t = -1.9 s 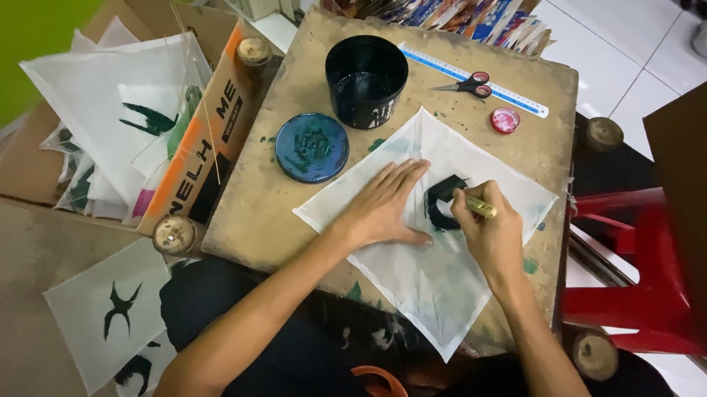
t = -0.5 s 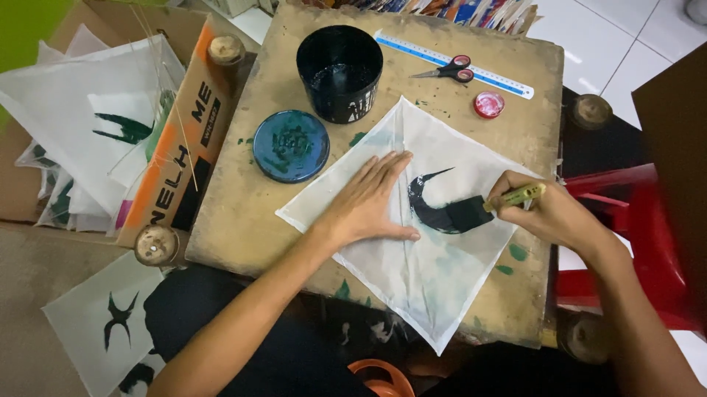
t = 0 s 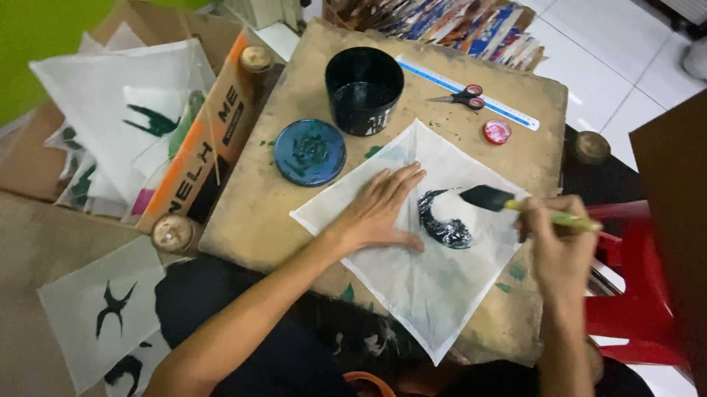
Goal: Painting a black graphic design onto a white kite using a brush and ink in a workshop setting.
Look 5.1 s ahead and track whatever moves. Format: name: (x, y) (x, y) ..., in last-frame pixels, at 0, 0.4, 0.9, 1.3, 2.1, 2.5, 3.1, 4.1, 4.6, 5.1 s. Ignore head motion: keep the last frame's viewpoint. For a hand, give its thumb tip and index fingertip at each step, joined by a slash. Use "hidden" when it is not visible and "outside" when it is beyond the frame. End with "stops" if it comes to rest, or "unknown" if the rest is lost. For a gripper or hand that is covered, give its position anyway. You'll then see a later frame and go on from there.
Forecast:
yellow-handled paintbrush: (521, 207) (433, 187) (397, 186) (396, 191) (415, 201) (410, 206) (418, 205) (421, 212) (405, 195) (402, 188)
left hand: (425, 254)/(423, 171) (382, 242)/(374, 163) (373, 240)/(370, 176) (377, 242)/(369, 184) (378, 253)/(368, 184) (375, 261)/(367, 184) (368, 266)/(366, 183) (367, 269)/(362, 187) (365, 271)/(359, 186) (367, 273)/(351, 186)
right hand: (529, 200)/(530, 211) (431, 170)/(436, 189) (383, 180)/(394, 189) (382, 190)/(396, 197) (396, 202)/(413, 208) (396, 204)/(415, 213) (414, 182)/(417, 208) (427, 189)/(423, 207) (400, 188)/(403, 192) (403, 174)/(403, 187)

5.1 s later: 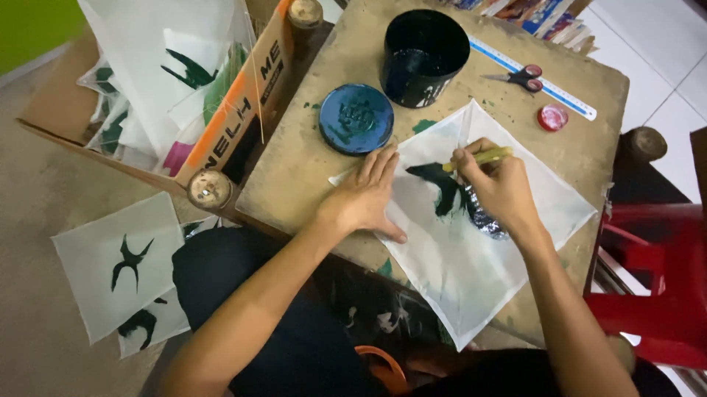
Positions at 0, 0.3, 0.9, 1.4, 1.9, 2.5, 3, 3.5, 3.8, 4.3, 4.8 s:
yellow-handled paintbrush: (455, 165) (480, 154) (452, 164) (449, 158) (483, 184) (475, 199) (466, 207) (451, 200) (437, 196) (429, 196) (420, 194)
left hand: (403, 250)/(393, 161) (402, 249)/(393, 160) (402, 249)/(393, 159) (401, 246)/(393, 157) (403, 247)/(393, 159) (402, 246)/(393, 157) (404, 244)/(394, 156) (409, 257)/(398, 184) stops
right hand: (459, 151)/(455, 165) (484, 135)/(478, 152) (443, 152)/(451, 166) (431, 157)/(445, 160) (461, 175)/(469, 182) (474, 211)/(471, 195) (454, 216)/(464, 204) (442, 207)/(455, 204) (432, 209)/(447, 205) (421, 201)/(439, 204) (414, 198)/(430, 199)

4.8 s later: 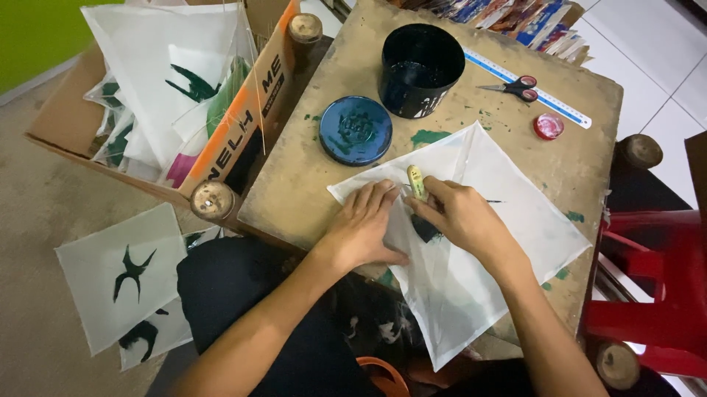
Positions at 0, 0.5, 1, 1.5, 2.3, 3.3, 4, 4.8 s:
yellow-handled paintbrush: (420, 201) (429, 193) (454, 193) (425, 198) (436, 188) (450, 199) (452, 185) (445, 197)
right hand: (413, 205)/(429, 206) (422, 201)/(438, 201) (449, 193)/(461, 198) (414, 200)/(428, 203) (431, 180)/(441, 196) (449, 190)/(459, 202) (447, 181)/(464, 194) (439, 203)/(451, 203)

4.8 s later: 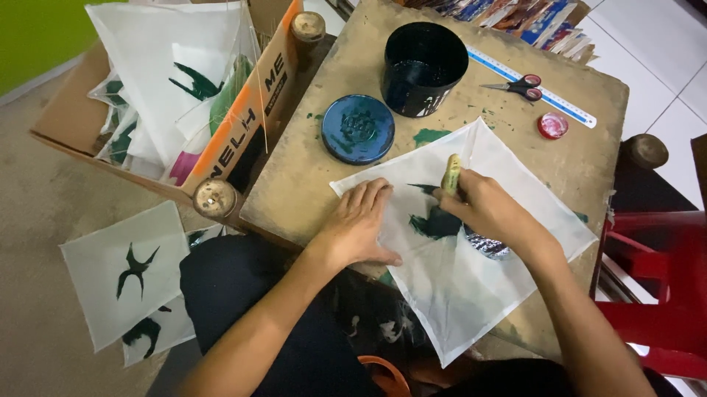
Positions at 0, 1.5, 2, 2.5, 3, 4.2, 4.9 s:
yellow-handled paintbrush: (447, 196) (532, 146) (482, 82) (446, 64) (465, 65) stops
round blue ink-stained lid: (358, 129) (358, 129) (385, 125) (380, 122) (463, 23) (431, 49) (431, 49)
left hand: (397, 265)/(388, 192) (426, 156)/(426, 111) (400, 158)/(383, 103) (395, 156)/(355, 93) (468, 76)/outside (424, 138)/(419, 123) (463, 137)/(451, 135)
right hand: (441, 203)/(453, 202) (548, 120)/(550, 110) (521, 82)/(517, 86) (469, 47)/(483, 51) (544, 127)/(554, 120) (511, 162)/(505, 145) (560, 166)/(553, 136)

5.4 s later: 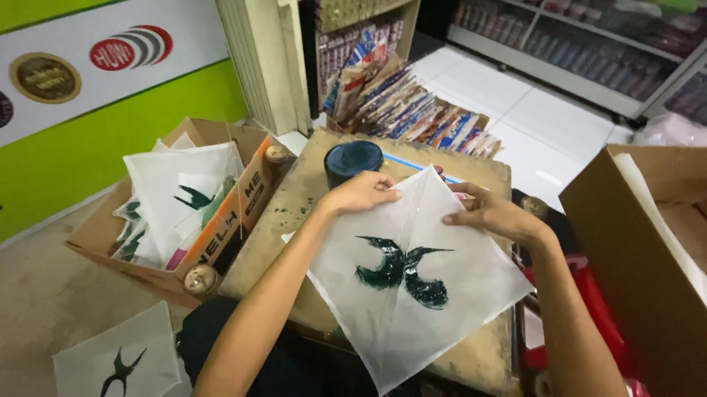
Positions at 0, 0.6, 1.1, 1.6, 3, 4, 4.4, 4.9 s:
white diamond kite with painted design: (405, 270) (373, 232) (313, 195) (310, 173) outside (58, 345) (89, 376) (115, 360)
left hand: (399, 199)/(399, 196) (354, 176)/(344, 178) (257, 195)/(269, 189) (228, 236)/(237, 221) (80, 369)/(99, 349) (102, 396)/outside outside outside
right hand: (445, 228)/(439, 192) (400, 163)/(397, 107) (383, 244)/(384, 233) (353, 281)/(349, 260) (72, 374)/(79, 357) (113, 381)/(133, 371) (141, 395)/(156, 381) (149, 395)/(174, 349)

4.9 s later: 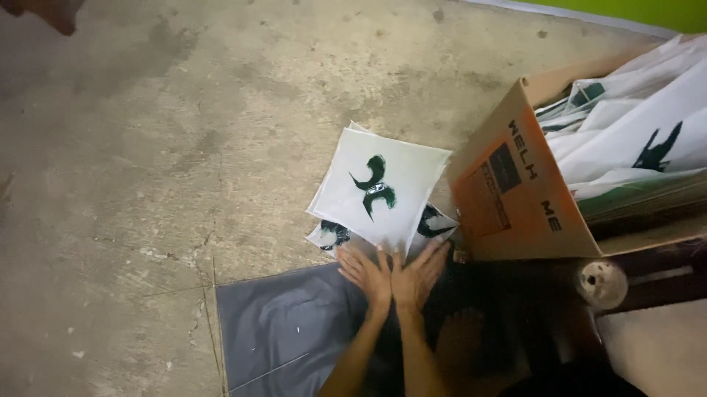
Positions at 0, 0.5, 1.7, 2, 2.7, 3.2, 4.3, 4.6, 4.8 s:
left hand: (379, 249)/(351, 243) (457, 266)/(452, 265) outside outside outside outside outside outside outside
right hand: (394, 250)/(437, 240) (341, 258)/(355, 254) outside outside outside outside outside outside outside

